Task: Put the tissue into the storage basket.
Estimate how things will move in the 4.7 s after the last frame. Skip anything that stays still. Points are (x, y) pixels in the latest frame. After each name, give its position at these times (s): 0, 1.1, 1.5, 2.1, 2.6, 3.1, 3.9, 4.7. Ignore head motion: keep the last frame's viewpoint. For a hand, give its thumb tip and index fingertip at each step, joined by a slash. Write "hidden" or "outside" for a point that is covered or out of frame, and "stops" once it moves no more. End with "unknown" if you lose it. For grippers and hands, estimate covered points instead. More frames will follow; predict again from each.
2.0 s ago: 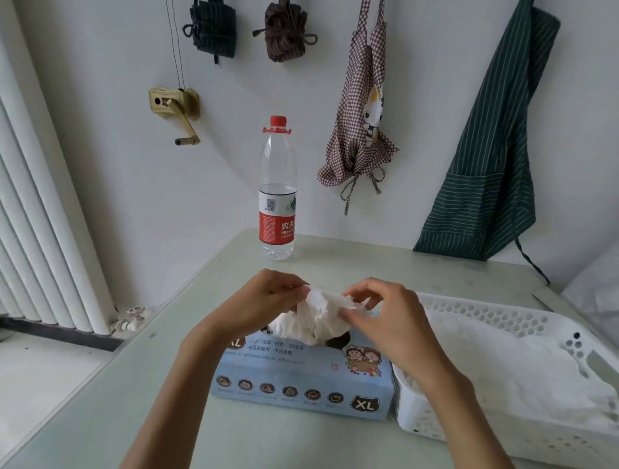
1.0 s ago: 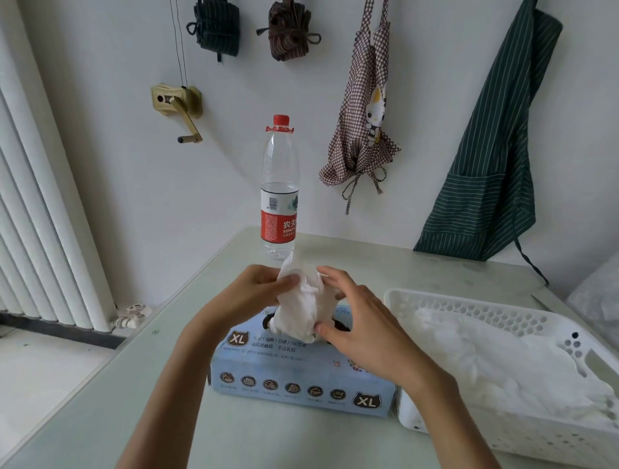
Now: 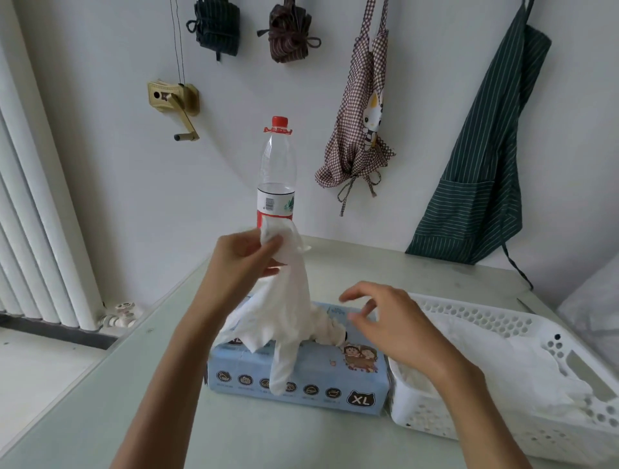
white disposable glove: (276, 300) (347, 311) (343, 323) (440, 316) (563, 333) (548, 296) (500, 357) (489, 366)
left hand: (283, 235)/(291, 236) (327, 278)/(327, 263) (359, 300)/(369, 284) (357, 268)/(370, 261) (469, 279)/(475, 291) (441, 235)/(440, 256) (478, 298)/(459, 283) (428, 333)/(440, 327)
right hand: (345, 310)/(334, 292) (392, 268)/(391, 253) (403, 277)/(382, 274) (453, 252)/(434, 258) (552, 241)/(523, 243) (578, 216)/(565, 225) (546, 319)/(549, 323) (512, 380)/(499, 336)

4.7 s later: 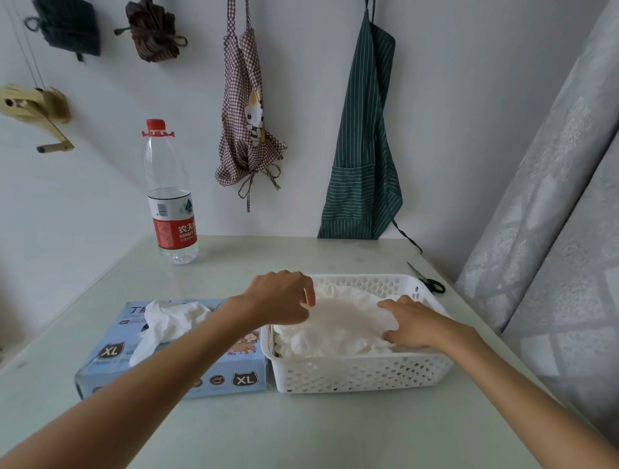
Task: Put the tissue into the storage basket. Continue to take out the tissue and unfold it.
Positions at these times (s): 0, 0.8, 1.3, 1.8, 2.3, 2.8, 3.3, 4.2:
white disposable glove: (172, 322) (172, 322) (172, 322) (172, 322) (154, 321) (151, 319) (162, 314) (192, 307)
left hand: (304, 308)/(316, 300) (311, 354)/(314, 301) (257, 291)/(269, 270) (151, 317)/(163, 292) (172, 297)/(173, 300) (173, 311)/(178, 297) (168, 269)/(174, 268) (183, 288)/(175, 261)
right hand: (380, 332)/(374, 297) (395, 354)/(370, 305) (319, 308)/(312, 291) (156, 327)/(170, 290) (225, 289)/(208, 282) (205, 296)/(200, 305) (222, 283)/(217, 283) (248, 257)/(245, 265)

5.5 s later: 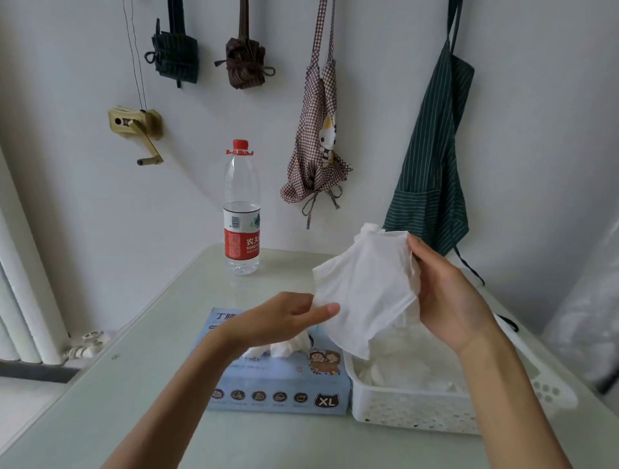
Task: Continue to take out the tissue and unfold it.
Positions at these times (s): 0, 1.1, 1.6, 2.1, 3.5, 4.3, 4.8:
white disposable glove: (368, 288) (463, 304) (466, 259) (443, 344) (427, 357) stops
white disposable glove: (282, 346) (282, 346) (282, 346) (282, 346) (282, 346) (273, 339) (263, 326)
left hand: (338, 310)/(332, 316) (420, 304)/(413, 292) (356, 221)/(369, 221) (398, 288)/(402, 278) (393, 385)/(374, 325) (265, 353)/(265, 329) (256, 287)/(260, 287)
right hand: (406, 237)/(376, 237) (462, 254)/(456, 264) (483, 209)/(471, 221) (485, 324)/(484, 312) (419, 380)/(402, 317) (296, 334)/(297, 302) (295, 307)/(295, 304)

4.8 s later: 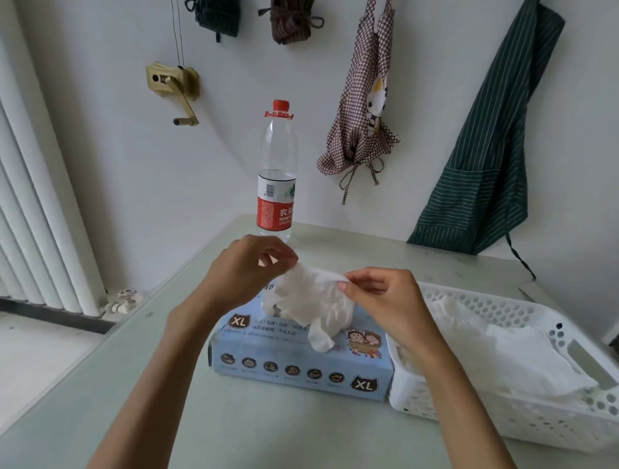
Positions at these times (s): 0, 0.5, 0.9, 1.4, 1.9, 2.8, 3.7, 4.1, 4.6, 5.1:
white disposable glove: (309, 298) (309, 293) (317, 281) (320, 279) (402, 225) outside (499, 331) (498, 352) (504, 358) (504, 358)
left hand: (296, 257)/(300, 257) (294, 245)/(298, 239) (297, 234)/(299, 230) (320, 227)/(319, 233) (353, 194)/(358, 192) (524, 268)/(503, 262) (417, 268)/(429, 267) (458, 292)/(462, 279) (478, 324)/(471, 309) (472, 379)/(445, 305)
right hand: (338, 282)/(339, 279) (346, 274)/(342, 277) (366, 249)/(354, 261) (306, 293)/(344, 247) (442, 184)/(427, 199) outside (532, 291)/(528, 311) (553, 315)/(547, 318) (504, 358)/(489, 316) (515, 392)/(494, 334)

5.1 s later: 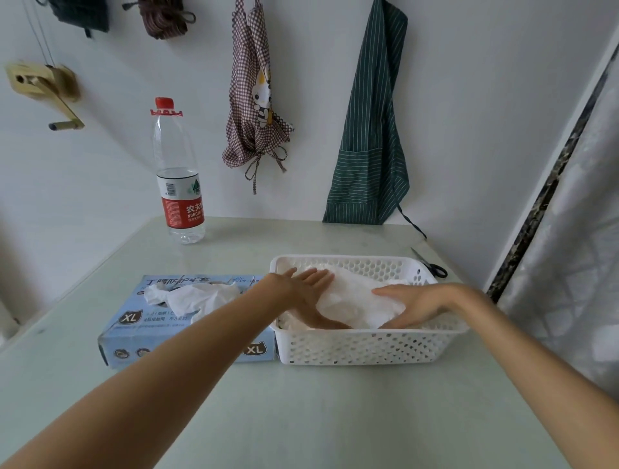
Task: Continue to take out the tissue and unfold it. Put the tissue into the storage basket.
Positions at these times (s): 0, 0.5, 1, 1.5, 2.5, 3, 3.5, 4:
white disposable glove: (195, 298) (195, 298) (200, 298) (205, 284) (229, 259) (241, 276) (338, 243) (305, 235)
left hand: (343, 326)/(330, 271) (323, 307)/(313, 262) (192, 292)/(197, 284) (218, 288)/(225, 258) (212, 252)/(222, 278) (270, 256)/(283, 231) (297, 210)/(303, 218) (265, 169)/(273, 169)
right hand: (376, 329)/(370, 288) (391, 311)/(377, 287) (199, 307)/(212, 284) (219, 266)/(219, 269) (276, 222)/(270, 233) (266, 217)/(257, 222) (363, 174)/(397, 210) (344, 178)/(357, 206)

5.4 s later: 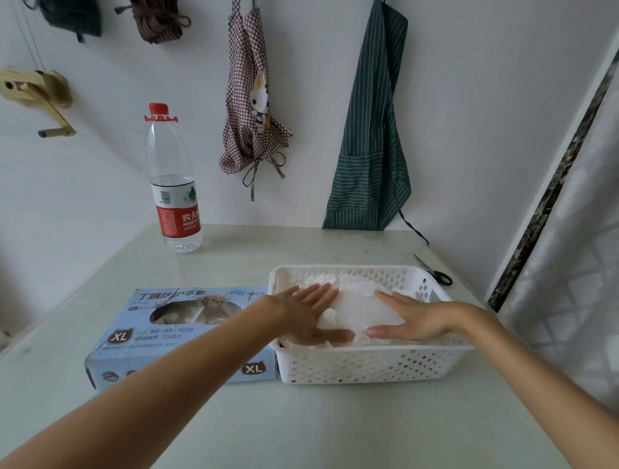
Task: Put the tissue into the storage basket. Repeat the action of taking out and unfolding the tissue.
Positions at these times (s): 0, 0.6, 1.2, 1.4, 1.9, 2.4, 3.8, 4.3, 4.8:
white disposable glove: (196, 311) (196, 311) (196, 311) (196, 311) (151, 315) (130, 301) (160, 314) (172, 309) (175, 303)
left hand: (347, 334)/(337, 286) (331, 339)/(318, 288) (186, 303)/(196, 271) (172, 318)/(178, 286) (172, 342)/(175, 284) (172, 343)/(178, 285) (201, 276)/(193, 259) (192, 283)/(191, 280) (198, 312)/(197, 266)
right hand: (368, 333)/(376, 290) (387, 322)/(380, 286) (302, 292)/(298, 283) (219, 294)/(214, 292) (180, 302)/(185, 313) (192, 260)/(193, 266) (190, 281)/(194, 270) (189, 291)/(199, 271) (227, 247)/(227, 248)

